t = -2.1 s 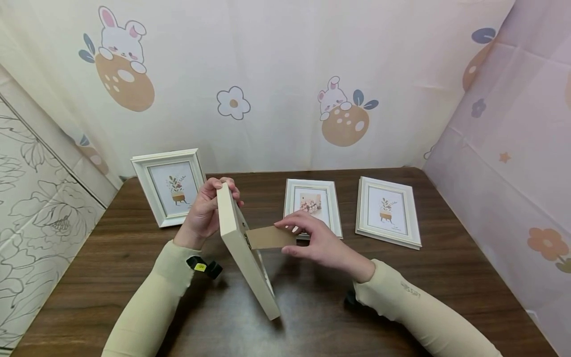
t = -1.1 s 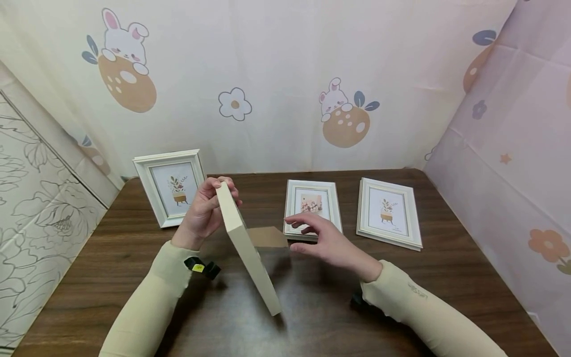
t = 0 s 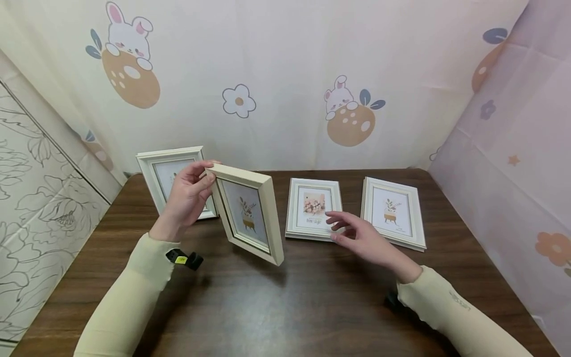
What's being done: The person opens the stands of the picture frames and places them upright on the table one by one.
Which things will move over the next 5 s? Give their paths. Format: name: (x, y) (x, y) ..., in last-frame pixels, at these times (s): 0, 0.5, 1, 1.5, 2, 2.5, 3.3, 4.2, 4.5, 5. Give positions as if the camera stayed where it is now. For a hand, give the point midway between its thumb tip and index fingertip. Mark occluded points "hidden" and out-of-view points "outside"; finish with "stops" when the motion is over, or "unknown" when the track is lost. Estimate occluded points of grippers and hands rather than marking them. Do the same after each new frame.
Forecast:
beige wooden picture frame with potted plant print: (247, 213) (250, 199) (252, 194) (250, 190) stops
left hand: (220, 170) (229, 160) (235, 158) (233, 156) (232, 157) (233, 157) (215, 158) (224, 188) (237, 200) (255, 226)
right hand: (337, 227) (335, 252) (337, 255) (343, 245) (346, 241) (348, 241) (355, 232) (362, 211) (362, 204) (356, 189)

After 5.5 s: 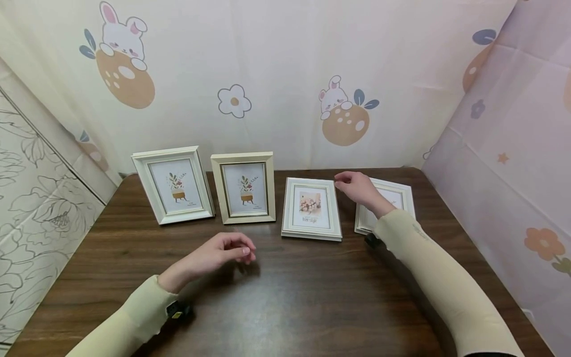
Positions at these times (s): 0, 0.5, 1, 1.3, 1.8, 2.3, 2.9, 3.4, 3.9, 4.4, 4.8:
left hand: (260, 253) (268, 272) (264, 266) (254, 254) (235, 238) (227, 233) (219, 229) (228, 234) (245, 246) (254, 258) (246, 246)
right hand: (344, 180) (341, 183) (345, 188) (346, 185) (346, 178) (348, 173) (351, 169) (350, 171) (350, 176) (354, 176) (359, 182)

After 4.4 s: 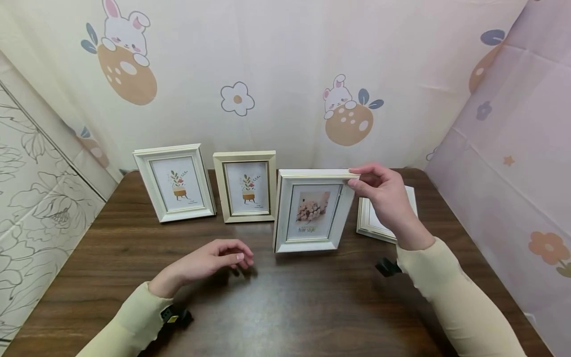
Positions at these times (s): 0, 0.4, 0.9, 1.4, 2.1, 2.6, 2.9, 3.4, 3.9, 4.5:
white picture frame with pink bouquet photo: (312, 211) (313, 218) (314, 230) (315, 243) (329, 248) (338, 244) (335, 240) (341, 241) (346, 247) (350, 250)
left hand: (256, 258) (248, 246) (248, 236) (262, 238) (297, 262) (310, 266) (311, 266) (312, 267) (308, 264) (307, 263)
right hand: (358, 177) (364, 183) (364, 192) (366, 200) (364, 186) (357, 176) (356, 174) (355, 174) (358, 179) (357, 182)

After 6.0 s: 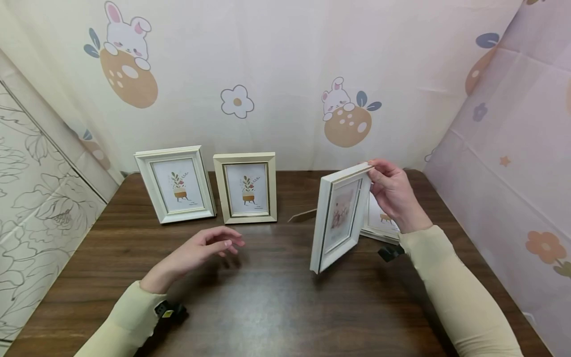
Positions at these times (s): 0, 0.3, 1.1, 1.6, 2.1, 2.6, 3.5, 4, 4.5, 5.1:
white picture frame with pink bouquet photo: (342, 216) (333, 203) (321, 187) (316, 188) stops
left hand: (244, 241) (232, 235) (231, 236) (247, 244) (264, 253) (287, 260) (255, 238) (240, 236) (243, 242) (262, 255)
right hand: (378, 167) (377, 165) (364, 156) (355, 156) (353, 156) (356, 157) (387, 172) (413, 178) (424, 185) (420, 189)

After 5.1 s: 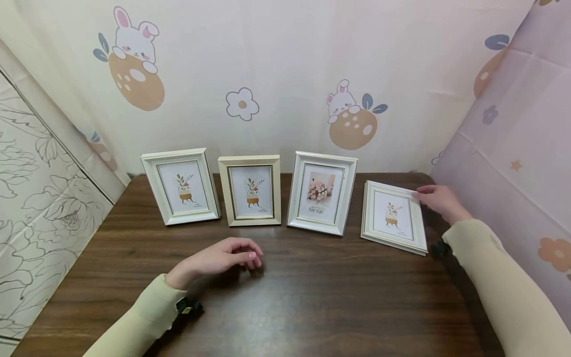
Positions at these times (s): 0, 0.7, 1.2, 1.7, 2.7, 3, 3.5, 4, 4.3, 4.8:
white picture frame with potted plant print: (393, 215) (393, 215) (397, 212) (400, 210) (401, 211) (401, 211) (403, 212) (390, 206) (381, 202) (370, 203)
left hand: (266, 258) (273, 261) (269, 259) (258, 251) (224, 235) (222, 235) (226, 236) (242, 244) (251, 250) (255, 254)
right hand: (426, 192) (429, 195) (435, 189) (441, 184) (447, 179) (445, 179) (450, 179) (443, 174) (439, 171) (426, 173)

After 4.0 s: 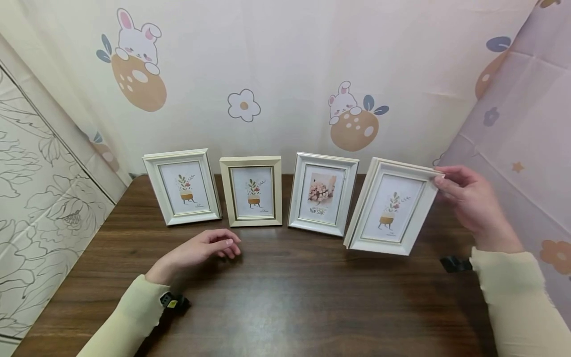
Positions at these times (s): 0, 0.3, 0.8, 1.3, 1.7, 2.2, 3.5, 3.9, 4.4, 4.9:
white picture frame with potted plant print: (392, 207) (383, 203) (371, 205) (364, 218) (362, 227) (356, 233) (365, 236) stops
left hand: (243, 245) (252, 250) (257, 254) (254, 244) (262, 242) (283, 247) (341, 268) (346, 269) (347, 269) (339, 263)
right hand: (445, 175) (440, 173) (427, 174) (415, 178) (408, 180) (392, 178) (380, 171) (380, 170) (383, 172) (385, 174)

